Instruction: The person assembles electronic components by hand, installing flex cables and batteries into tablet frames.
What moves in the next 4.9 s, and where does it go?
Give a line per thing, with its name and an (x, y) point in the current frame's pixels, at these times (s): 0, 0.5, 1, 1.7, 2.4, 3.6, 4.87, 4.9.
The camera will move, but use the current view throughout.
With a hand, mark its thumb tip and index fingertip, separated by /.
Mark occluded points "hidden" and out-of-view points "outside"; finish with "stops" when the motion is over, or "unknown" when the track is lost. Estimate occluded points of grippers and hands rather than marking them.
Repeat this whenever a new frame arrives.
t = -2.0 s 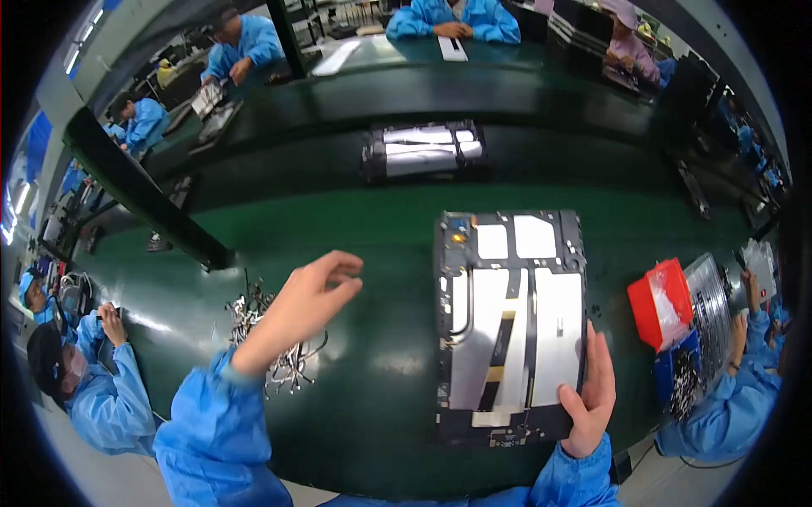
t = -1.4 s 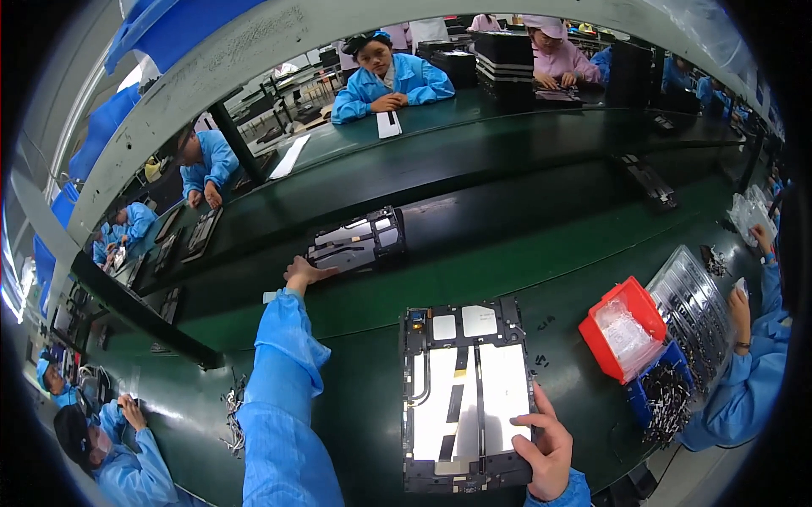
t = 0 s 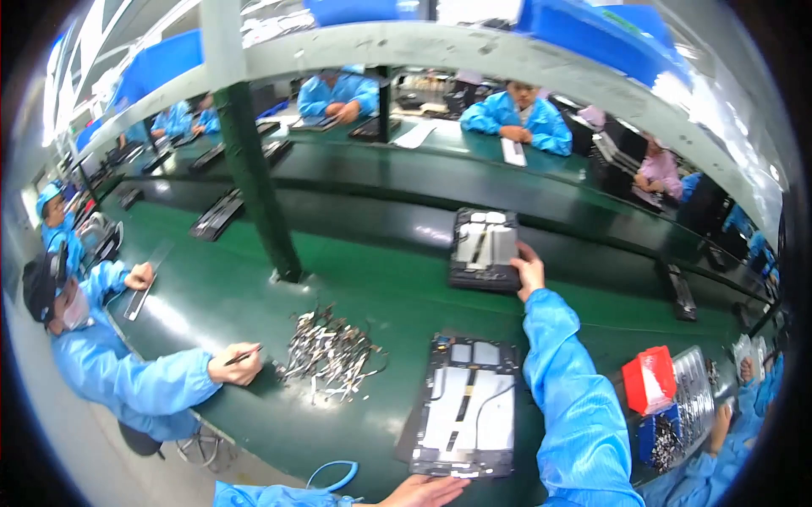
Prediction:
black tablet frame with silver panels: (485, 250) (458, 251) stops
handful of tiny black parts: hidden hidden hidden hidden (595, 457) (663, 457) hidden hidden
left hand: (454, 480)/(463, 472) (433, 485)/(421, 434) (276, 363)/(273, 357) (327, 372)/(326, 364) (579, 461)/(597, 452) (533, 485)/(550, 478) (515, 474)/(528, 466) (514, 474)/(527, 465)
right hand: (510, 262)/(514, 242) (494, 293)/(485, 284) (516, 420)/(504, 419) (494, 428)/(474, 412) (615, 447)/(609, 426) (682, 451)/(684, 423) (685, 362)/(680, 366) (682, 360)/(678, 364)

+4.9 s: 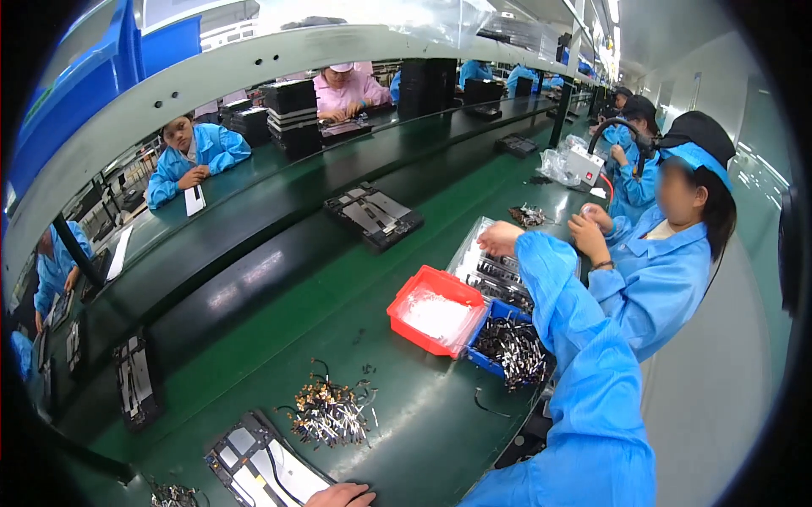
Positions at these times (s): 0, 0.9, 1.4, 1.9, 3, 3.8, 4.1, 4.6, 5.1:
thin black flex cable: hidden hidden hidden hidden (218, 504) outside (287, 492) (306, 492) outside
left hand: outside/(370, 495) outside/(374, 499) outside outside outside/(217, 506) outside outside outside outside
right hand: (476, 237)/(474, 245) (475, 239)/(464, 233) (415, 491)/(395, 482) (369, 504)/(336, 472) (216, 498)/(211, 495) outside outside/(288, 501) (334, 499)/(318, 490) (451, 302)/(460, 295)

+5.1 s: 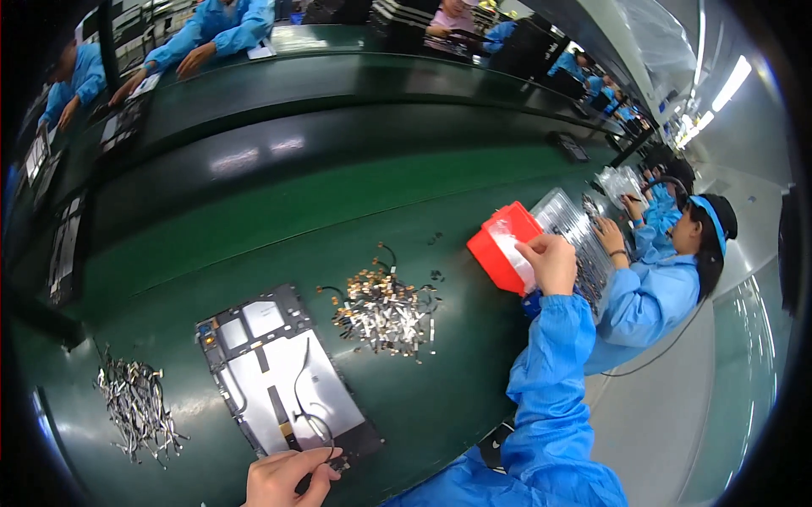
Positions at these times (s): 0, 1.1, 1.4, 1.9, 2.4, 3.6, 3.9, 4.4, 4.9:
thin black flex cable: (324, 428) (267, 402) stops
left hand: (323, 468)/(331, 446) (263, 455)/(251, 434) (259, 446)/(250, 424) (253, 443)/(251, 425) (250, 444)/(251, 431) (284, 434)/(279, 435) stops
right hand: (522, 249)/(529, 246) (265, 403)/(259, 383) (266, 403)/(256, 380) (265, 408)/(252, 384) (263, 409)/(249, 386) (266, 389)/(253, 380) (259, 380)/(249, 370) (254, 378)/(247, 370) (279, 396)/(252, 385)

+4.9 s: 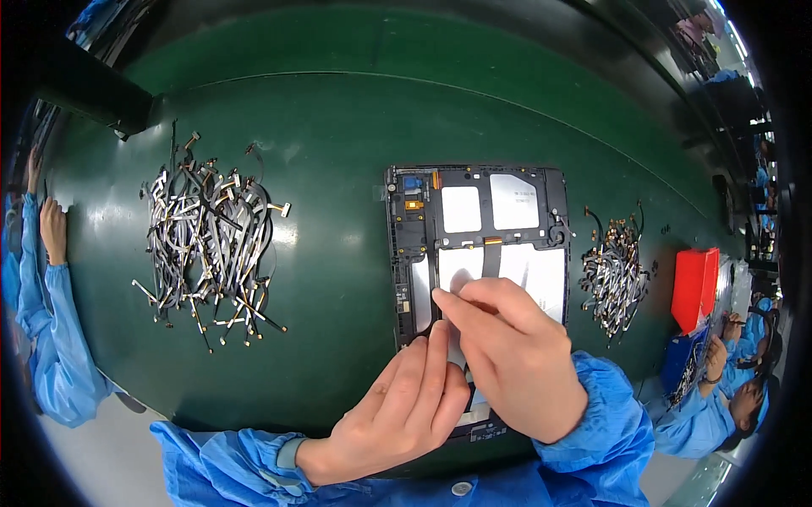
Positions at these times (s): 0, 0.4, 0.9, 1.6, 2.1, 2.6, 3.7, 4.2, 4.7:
black tablet frame with silver panels: (478, 298) (478, 298) (476, 306) (513, 279) (520, 286) (497, 328) outside stops
pile of gold-tipped flex cables: (615, 276) (615, 276) (615, 276) (615, 276) (615, 276) (615, 276) (615, 276) (615, 276) (579, 260)
left hand: (443, 371)/(431, 370) (437, 377)/(431, 363) (363, 368)/(383, 307) (400, 410)/(368, 316) (390, 417)/(355, 337) (371, 387)/(364, 322) (423, 404)/(432, 400) (554, 347)/(579, 324) (573, 330)/(601, 268)
right hand: (470, 326)/(445, 298) (507, 307)/(490, 261) (549, 358)/(576, 310) (573, 395)/(628, 337) (570, 408)/(626, 358) (590, 394)/(621, 317) unknown

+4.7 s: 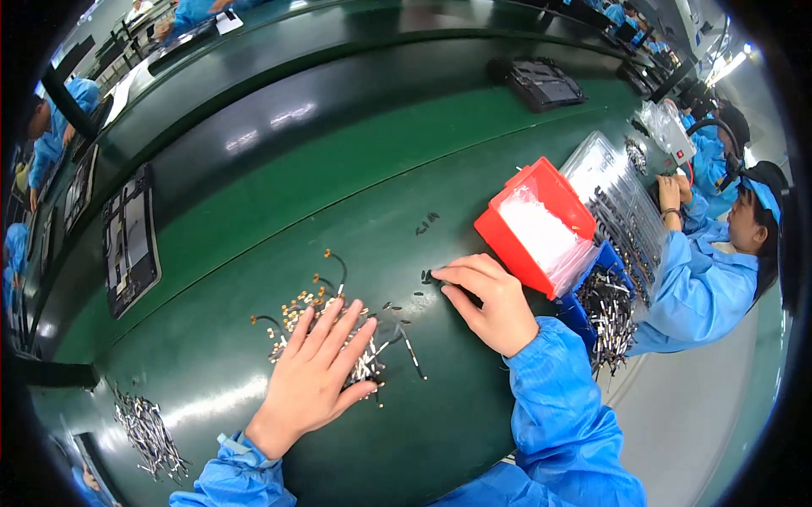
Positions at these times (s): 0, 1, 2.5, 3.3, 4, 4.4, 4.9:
pile of gold-tipped flex cables: (325, 340) (312, 325) (312, 332) stops
left hand: (376, 391)/(367, 323) (382, 373)/(364, 351) (403, 393)/(380, 377) (420, 391)/(390, 352) (420, 397)/(388, 350) (419, 396)/(390, 351) (420, 397)/(391, 357)
right hand: (449, 291)/(441, 275) (431, 341)/(426, 330) (428, 389)/(421, 388) (435, 308)/(426, 291) (421, 344)/(390, 321) (467, 310)/(441, 289) (448, 316)/(441, 302)

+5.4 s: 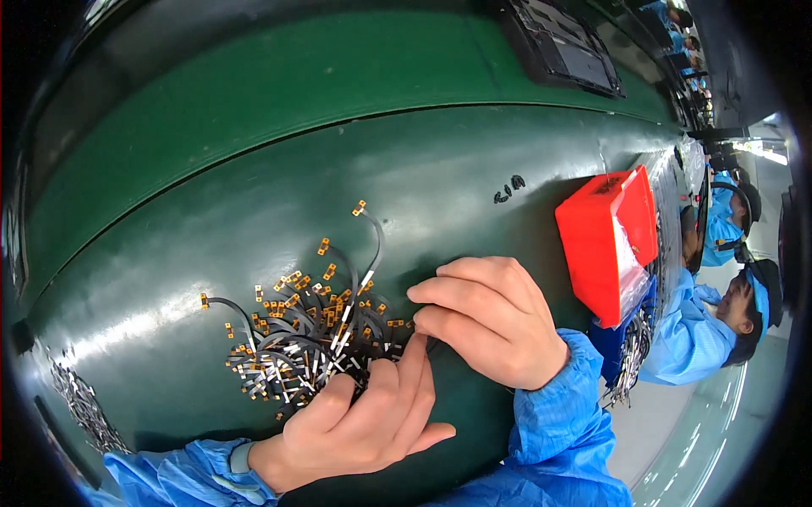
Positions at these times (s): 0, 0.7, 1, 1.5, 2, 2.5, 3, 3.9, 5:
left hand: (442, 416)/(397, 370) (447, 421)/(406, 371) (438, 418)/(407, 364) (432, 421)/(388, 369) (434, 416)/(392, 365) (440, 412)/(401, 364) (435, 405)/(393, 348) (425, 395)/(392, 336) (437, 409)/(417, 348)
right hand: (441, 334)/(429, 312) (437, 363)/(429, 340) (505, 330)/(494, 304) (510, 303)/(516, 289) (423, 333)/(423, 314) (439, 354)/(420, 321) (455, 346)/(441, 318) (466, 356)/(444, 333) (466, 335)/(459, 314)

